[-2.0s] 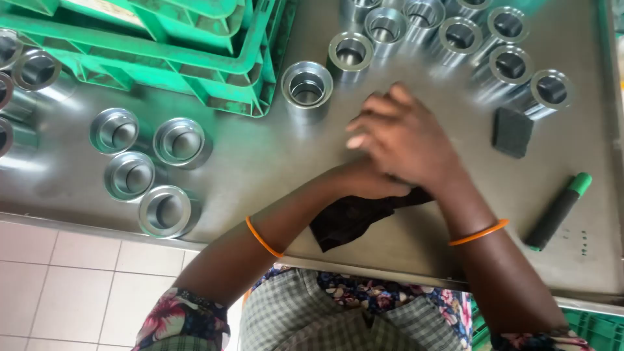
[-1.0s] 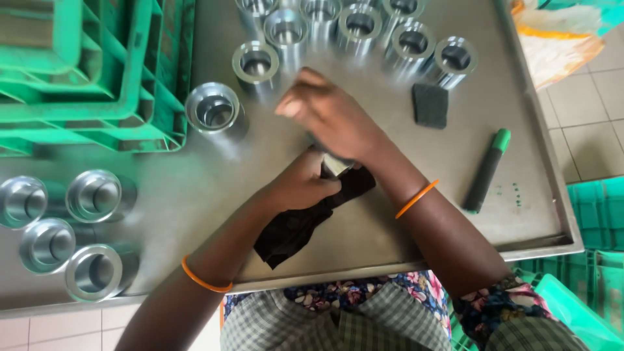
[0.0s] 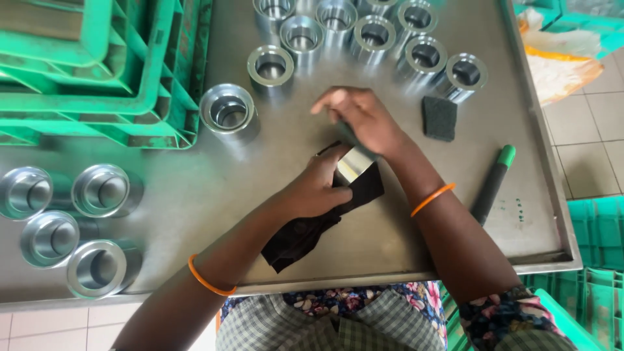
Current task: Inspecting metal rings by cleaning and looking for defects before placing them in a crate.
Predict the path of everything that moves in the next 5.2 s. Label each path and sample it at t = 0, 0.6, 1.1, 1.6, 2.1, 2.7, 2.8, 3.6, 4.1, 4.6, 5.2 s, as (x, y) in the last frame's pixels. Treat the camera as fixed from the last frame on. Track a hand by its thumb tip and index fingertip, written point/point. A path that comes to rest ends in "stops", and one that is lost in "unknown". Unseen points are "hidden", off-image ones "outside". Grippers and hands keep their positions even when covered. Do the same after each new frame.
shiny metal ring: (355, 164) (353, 151) (318, 129) (317, 126) (309, 129) (344, 173) (348, 173) (347, 176) (349, 172) (347, 168) (328, 140)
dark green scouring pad: (353, 137) (368, 135) (380, 133) (380, 133) (380, 133) (350, 145) (336, 148) (325, 161) (333, 149) (337, 140) hidden
left hand: (347, 189)/(359, 149) (355, 183)/(356, 142) (329, 173)/(319, 146) (320, 164)/(320, 137) (322, 161)/(320, 128) (354, 197)/(352, 178) (357, 196)/(352, 179) (353, 195)/(353, 172) (350, 193)/(359, 174) (349, 191)/(355, 178) (338, 172)/(337, 151)
right hand: (330, 107)/(314, 115) (335, 112)/(343, 96) (336, 110)/(315, 111) (325, 118)/(308, 91) (331, 129)/(313, 113) (346, 92)/(328, 107) (327, 112)/(311, 132) (305, 135)/(290, 138) (324, 115)/(299, 127) (330, 98)/(306, 115) (324, 109)/(329, 101)

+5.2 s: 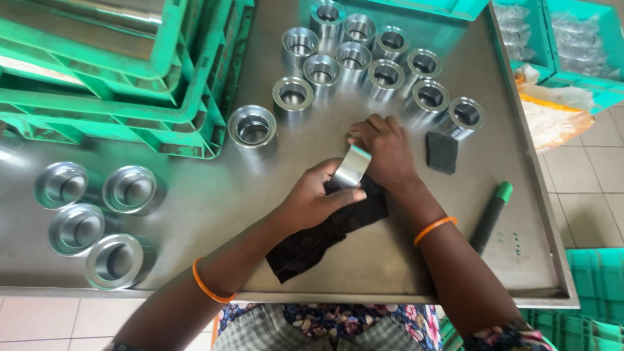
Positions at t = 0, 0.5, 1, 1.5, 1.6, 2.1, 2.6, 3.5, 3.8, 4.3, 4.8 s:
shiny metal ring: (352, 167) (343, 152) (341, 161) (346, 154) (343, 152) (331, 155) (320, 151) (298, 154) (299, 167) (296, 171) (297, 156)
shiny metal ring: (293, 98) (293, 98) (293, 98) (293, 98) (293, 98) (293, 98) (293, 98) (293, 98) (293, 98) (293, 98) (337, 118)
left hand: (359, 195)/(359, 177) (345, 189)/(347, 168) (343, 188)/(345, 168) (347, 188)/(348, 169) (343, 187)/(347, 170) (312, 150)/(328, 152) (294, 134)/(313, 143) (254, 126)/(315, 119) (281, 137)/(308, 114) (317, 188)/(302, 117) (314, 179)/(321, 158)
right hand: (348, 141)/(352, 134) (341, 160)/(330, 153) (351, 153)/(337, 121) (345, 155)/(338, 127) (341, 163)/(332, 137) (343, 149)/(330, 120) (343, 136)/(325, 119) (327, 174)/(319, 157) (294, 221)/(281, 183) (324, 129)/(315, 116) (329, 129)/(334, 116)

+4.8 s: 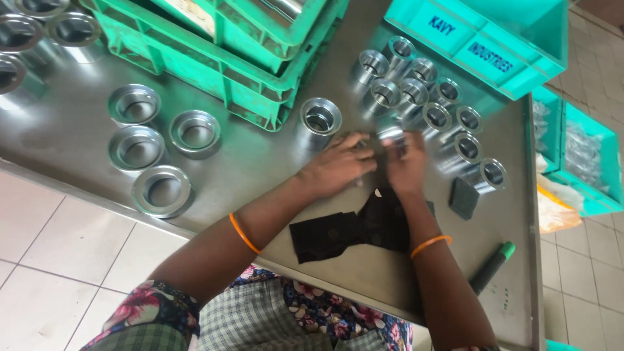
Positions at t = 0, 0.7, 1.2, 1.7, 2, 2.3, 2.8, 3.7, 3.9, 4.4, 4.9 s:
shiny metal ring: (349, 158) (370, 149) stops
shiny metal ring: (392, 137) (398, 178) (410, 179) (406, 176) (398, 177) (403, 181) (390, 224) (408, 228) (407, 228) (406, 223) (407, 229)
dark green scouring pad: (449, 216) (449, 216) (449, 216) (449, 216) (449, 216) (449, 216) (449, 216) (456, 216) (466, 212) stops
dark green scouring pad: (463, 198) (463, 198) (463, 198) (463, 198) (463, 198) (463, 198) (473, 202) (494, 211) (489, 208) (414, 204) (409, 201)
left hand: (357, 185)/(372, 168) (395, 204)/(398, 183) (407, 211)/(411, 191) (404, 207)/(406, 187) (406, 210)/(407, 181) (401, 213)/(406, 185) (395, 234)/(394, 229) (407, 249)/(410, 231) (405, 249)/(411, 229) (413, 244)/(412, 225) (410, 249)/(409, 231)
right hand: (382, 144)/(391, 135) (415, 169)/(408, 149) (410, 170)/(415, 146) (393, 179)/(393, 159) (388, 182)/(382, 159) (438, 176)/(424, 155) (457, 164)/(462, 169) (584, 180)/(529, 185) (576, 178)/(519, 184) (444, 164)/(391, 169) (442, 171)/(393, 174)

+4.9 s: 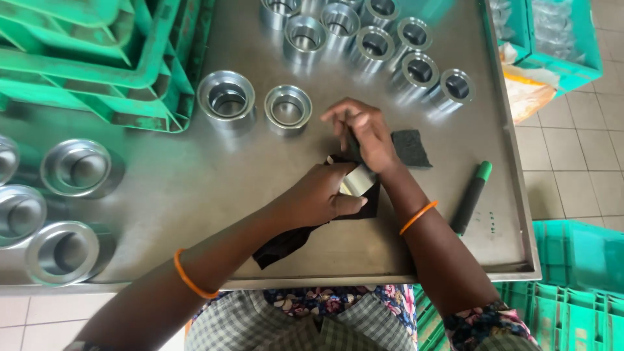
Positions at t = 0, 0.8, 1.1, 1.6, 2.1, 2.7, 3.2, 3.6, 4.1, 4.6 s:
shiny metal ring: (358, 181) (355, 181) (351, 182) (345, 184) (352, 177) (349, 180) (354, 182) (347, 165) (328, 120) (326, 128)
dark green scouring pad: (354, 148) (354, 148) (353, 148) (353, 150) (353, 151) hidden hidden hidden (403, 134) (403, 134)
left hand: (365, 202)/(362, 182) (357, 203)/(359, 183) (354, 201)/(357, 180) (349, 202)/(355, 177) (354, 197)/(357, 171) (351, 200)/(352, 178) (350, 204)/(358, 180) (347, 193)/(356, 161) (325, 165)/(329, 141) (322, 167)/(324, 145)
right hand: (371, 109)/(326, 124) (357, 120)/(324, 121) (283, 202)/(282, 148) (292, 182)/(292, 144) (345, 131)/(309, 129) (334, 134)/(304, 131) (348, 125)/(311, 133) (352, 101)/(360, 92) (324, 137)/(313, 127) (318, 136)/(311, 105)

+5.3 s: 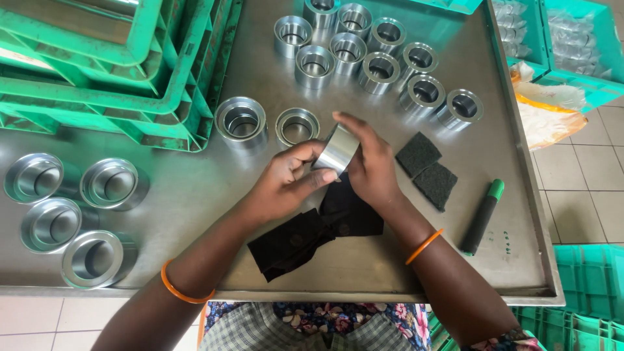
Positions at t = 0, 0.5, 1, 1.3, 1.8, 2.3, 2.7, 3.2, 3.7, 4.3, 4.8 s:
shiny metal ring: (296, 128) (296, 128) (296, 128) (296, 128) (296, 128) (328, 142) (327, 139) (333, 136) hidden hidden hidden
shiny metal ring: (336, 151) (306, 140) (321, 146) (307, 139) (299, 166) (306, 121) (298, 118) (311, 111) outside hidden hidden
stack of shiny metal rings: (242, 123) (242, 123) (242, 123) (242, 123) (242, 123) (242, 123) (242, 123) (242, 123) (242, 123) (242, 123) (261, 111)
left hand: (332, 177)/(339, 158) (276, 121)/(302, 128) (289, 128)/(315, 135) (264, 114)/(313, 119) (276, 127)/(316, 133) (322, 140)/(317, 119) (318, 152)/(322, 97) (327, 114)/(311, 74) outside outside (286, 149)/(291, 99)
right hand: (343, 153)/(335, 121) (325, 151)/(326, 116) (310, 169)/(323, 133) (315, 170)/(324, 117) (297, 199)/(291, 148) (351, 130)/(345, 135) (343, 145)/(343, 143) (343, 151)/(342, 136) (338, 164)/(339, 151) (327, 181)/(334, 165) (342, 147)/(343, 136)

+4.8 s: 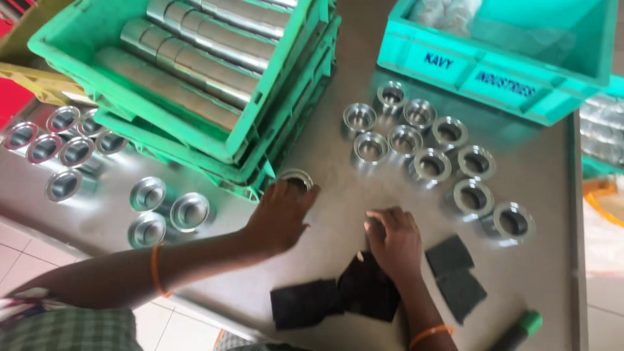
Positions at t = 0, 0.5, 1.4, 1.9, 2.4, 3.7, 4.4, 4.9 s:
stack of shiny metal rings: (294, 187) (323, 226) hidden hidden hidden hidden hidden hidden
shiny metal ring: (371, 150) (371, 150) (371, 150) (369, 149) (361, 190) (383, 237) (375, 227) (354, 208)
left hand: (311, 224)/(320, 184) (325, 223)/(323, 197) outside (372, 179)/(380, 158) (359, 223)/(363, 213) (357, 294)/(363, 270) (349, 282)/(359, 257) (315, 194)/(336, 206)
right hand: (369, 225)/(372, 215) (376, 232)/(378, 220) (370, 238)/(373, 225) (374, 227)/(376, 219) (389, 223)/(388, 208) (364, 248)/(363, 219) (365, 252)/(357, 218) (356, 229)/(355, 200)

